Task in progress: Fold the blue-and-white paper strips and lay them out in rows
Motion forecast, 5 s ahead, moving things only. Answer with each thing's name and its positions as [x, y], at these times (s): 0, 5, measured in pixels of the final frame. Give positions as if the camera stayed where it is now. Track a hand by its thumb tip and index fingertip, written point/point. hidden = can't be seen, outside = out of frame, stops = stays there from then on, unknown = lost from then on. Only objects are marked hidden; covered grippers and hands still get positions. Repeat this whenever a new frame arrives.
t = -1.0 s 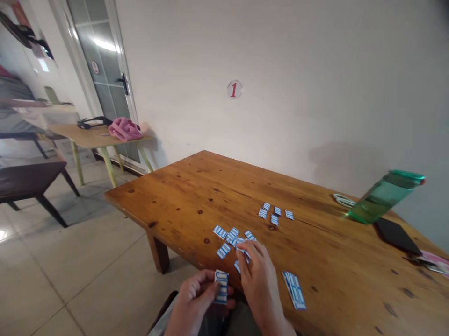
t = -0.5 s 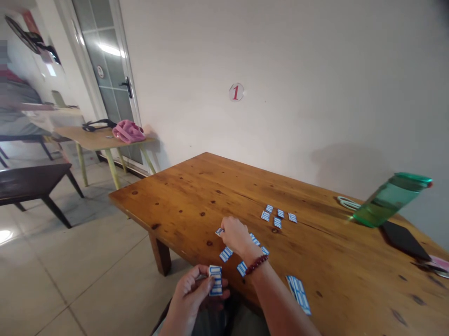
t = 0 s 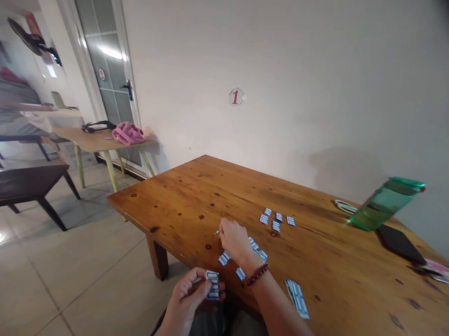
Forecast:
stack of blue-and-white paper strips: [213, 285] [235, 304]
left hand: [215, 279]/[211, 283] [239, 299]/[246, 301]
right hand: [224, 232]/[220, 231] [251, 304]/[244, 304]

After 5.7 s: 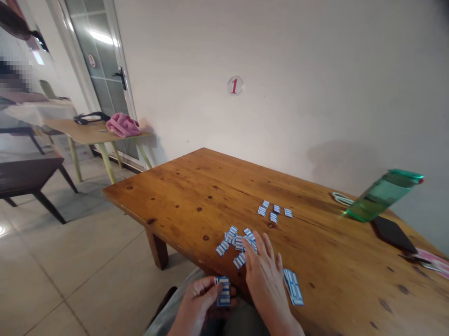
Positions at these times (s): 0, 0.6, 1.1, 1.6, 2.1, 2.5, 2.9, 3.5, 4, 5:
stack of blue-and-white paper strips: [223, 291] [220, 291] [218, 285] [219, 288] [217, 289] [217, 289] [218, 292] [217, 293] [217, 293] [223, 260]
blue-and-white paper strip: [231, 233] [231, 233] [231, 233] [231, 233] [231, 233] [231, 233] [227, 233] [228, 236] [230, 219] [222, 249]
left hand: [225, 282]/[229, 287] [223, 280]/[226, 285] [220, 277]/[223, 282] [221, 280]/[223, 284] [220, 280]/[222, 286] [219, 281]/[221, 286] [220, 284]/[222, 290] [220, 284]/[223, 290] [218, 284]/[221, 290] [227, 258]/[231, 255]
right hand: [255, 258]/[243, 241] [257, 260]/[241, 238] [254, 258]/[235, 233] [243, 235]/[226, 226] [235, 231]/[228, 230] [231, 232]/[222, 233] [231, 232]/[223, 232] [229, 234]/[226, 239] [231, 213]/[234, 218] [244, 239]/[240, 252]

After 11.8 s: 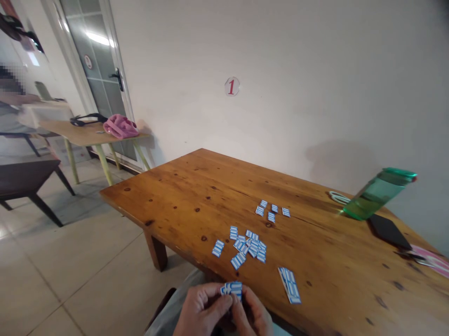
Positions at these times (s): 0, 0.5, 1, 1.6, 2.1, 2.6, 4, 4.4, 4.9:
stack of blue-and-white paper strips: [233, 294] [224, 285] [221, 287] [219, 278] [229, 278] [233, 284] [266, 280] [255, 269] [247, 268]
blue-and-white paper strip: [240, 244] [240, 244] [241, 242] [245, 234] [237, 275] [239, 276] hidden hidden hidden
blue-and-white paper strip: [239, 260] [239, 260] [239, 260] [239, 260] [239, 260] [239, 260] [239, 260] [218, 239] [219, 238]
left hand: [236, 294]/[243, 300] [229, 284]/[231, 287] [225, 286]/[222, 287] [224, 275]/[223, 276] [234, 276]/[227, 280] [236, 281]/[231, 292] [245, 304]/[253, 272] [228, 273]/[235, 248] [229, 292]/[237, 258]

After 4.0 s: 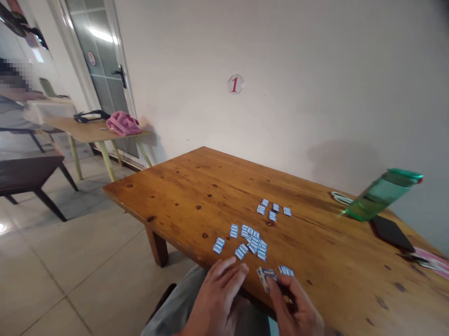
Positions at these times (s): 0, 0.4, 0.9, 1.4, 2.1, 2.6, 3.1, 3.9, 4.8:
stack of blue-and-white paper strips: [267, 278] [255, 267] [247, 266] [246, 267] [246, 266] [247, 267] [246, 266] [243, 276] [241, 277]
blue-and-white paper strip: [241, 251] [219, 236] stops
left hand: [245, 301]/[253, 270] [228, 270]/[235, 245] [229, 289]/[237, 256] [229, 292]/[239, 257] [230, 292]/[239, 256] [231, 293]/[241, 257] [229, 293]/[239, 256] [242, 275]/[238, 279] [238, 267]/[234, 276]
right hand: [264, 278]/[264, 282] [254, 267]/[252, 275] [253, 265]/[245, 270] [251, 265]/[243, 271] [251, 266]/[242, 271] [252, 267]/[243, 271] [252, 266]/[243, 271] [233, 280]/[243, 293] [240, 288]/[236, 291]

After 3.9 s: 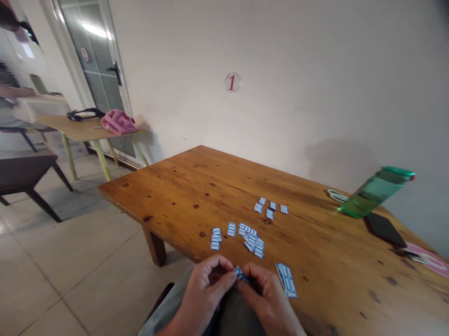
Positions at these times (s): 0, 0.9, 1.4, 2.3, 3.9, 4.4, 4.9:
stack of blue-and-white paper strips: [239, 274] [237, 275] [236, 287] [255, 258] [282, 208] [282, 209] [282, 213]
left hand: [239, 273]/[235, 277] [235, 265]/[230, 275] [233, 277]/[233, 285] [258, 273]/[255, 280] unknown
right hand: [230, 278]/[240, 291] [237, 286]/[233, 290] [237, 286]/[240, 296] [264, 268]/[266, 283] [287, 220]/[284, 225] [287, 220]/[284, 223] unknown

